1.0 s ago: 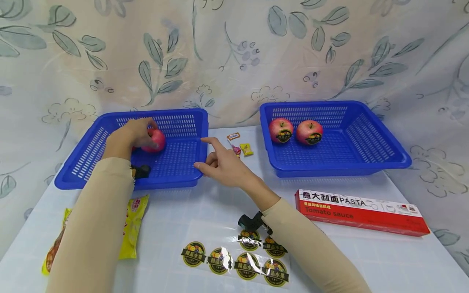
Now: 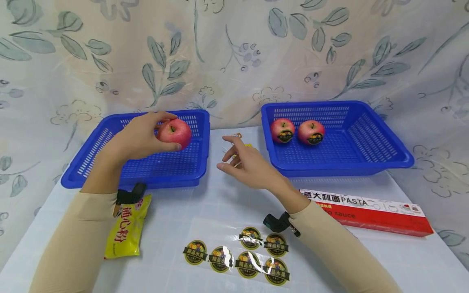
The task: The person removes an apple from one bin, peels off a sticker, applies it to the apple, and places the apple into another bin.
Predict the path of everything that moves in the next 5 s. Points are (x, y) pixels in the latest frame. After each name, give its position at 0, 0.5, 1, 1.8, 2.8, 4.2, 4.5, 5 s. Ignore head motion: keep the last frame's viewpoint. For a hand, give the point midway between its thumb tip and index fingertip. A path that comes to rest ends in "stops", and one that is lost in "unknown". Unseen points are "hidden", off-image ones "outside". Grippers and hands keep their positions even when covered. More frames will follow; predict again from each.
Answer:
red apple: (175, 134) (206, 151) (228, 166) (240, 181) stops
round black and gold sticker: (251, 238) (251, 238) (251, 238) (251, 238) (251, 238) (249, 228) stops
round black and gold sticker: (276, 244) (276, 244) (276, 244) (276, 244) (276, 244) (274, 232) stops
clear plastic sticker sheet: (237, 252) (237, 252) (237, 252) (237, 252) (237, 252) (237, 243) (236, 241) (240, 243)
left hand: (178, 133) (207, 150) (230, 168) (239, 182) (237, 202) (243, 228) (241, 228) (238, 223)
right hand: (220, 152) (229, 155) (240, 166) (247, 182) (261, 188) (257, 225) (255, 225) (259, 224)

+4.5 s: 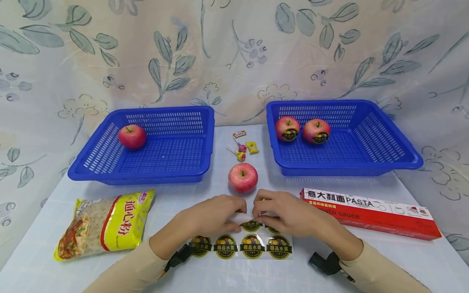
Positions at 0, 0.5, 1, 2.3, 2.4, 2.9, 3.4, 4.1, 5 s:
red apple: (243, 177) (243, 177) (243, 177) (243, 176) (243, 176) (244, 178) (243, 177) (245, 179) (309, 161)
round black and gold sticker: (251, 225) (254, 227) (252, 209) (244, 190) (244, 190) (243, 190) (242, 188) (246, 189) (314, 173)
left hand: (243, 225) (241, 220) (239, 209) (237, 185) (237, 183) (244, 177) (240, 179) (236, 178) (274, 162)
right hand: (258, 223) (262, 221) (260, 205) (249, 183) (249, 183) (246, 179) (246, 178) (248, 180) (309, 159)

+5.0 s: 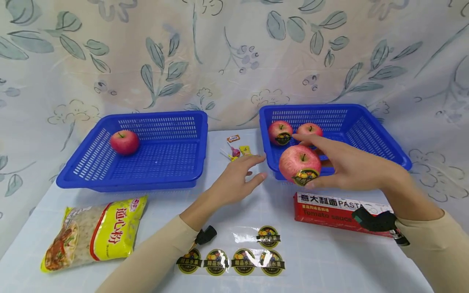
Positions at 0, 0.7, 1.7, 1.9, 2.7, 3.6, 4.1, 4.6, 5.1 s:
red apple: (300, 165) (337, 119) (335, 134) stops
red apple: (125, 142) (125, 142) (125, 142) (125, 142) (125, 142) (125, 142) (126, 139) (126, 136) (162, 128)
round black and gold sticker: (306, 177) (340, 126) (337, 140) stops
left hand: (267, 166) (278, 163) (274, 163) (257, 158) (167, 127) (133, 128) unknown
right hand: (301, 163) (338, 120) (344, 129) (344, 125) (279, 142) (198, 155) (197, 159) (197, 159) (216, 154)

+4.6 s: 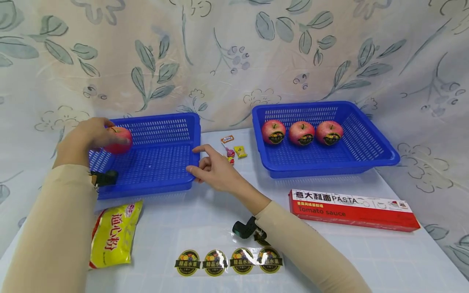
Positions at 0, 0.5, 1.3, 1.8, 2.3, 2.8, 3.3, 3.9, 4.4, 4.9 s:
red apple: (118, 140) (154, 130) (226, 165) (235, 178) (235, 182) stops
round black and gold sticker: (263, 235) (263, 235) (263, 235) (263, 235) (263, 235) (263, 235) (263, 235) (264, 234) (261, 233) (247, 209)
left hand: (119, 134) (158, 128) (229, 166) (232, 179) (232, 182) (233, 186) (250, 224) (254, 236) (249, 236) (240, 207)
right hand: (191, 161) (209, 155) (238, 166) (243, 179) (243, 182) (248, 183) (264, 204) (266, 228) (268, 230) (253, 206)

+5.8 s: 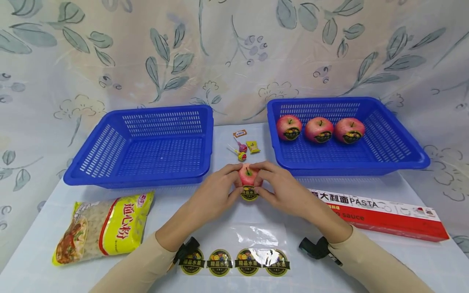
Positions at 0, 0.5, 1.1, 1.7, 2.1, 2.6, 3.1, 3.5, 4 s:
red apple: (249, 177) (249, 179) (248, 179) (248, 179) (256, 187) (290, 188) (313, 143) (306, 128) (296, 143)
round black and gold sticker: (249, 193) (249, 193) (249, 190) (248, 190) (258, 199) (297, 199) (321, 153) (313, 138) (301, 150)
left hand: (241, 191) (244, 186) (245, 181) (242, 181) (241, 174) (265, 158) (280, 155) (284, 154) (284, 155)
right hand: (257, 189) (254, 185) (252, 180) (251, 181) (259, 187) (294, 187) (317, 144) (311, 127) (299, 141)

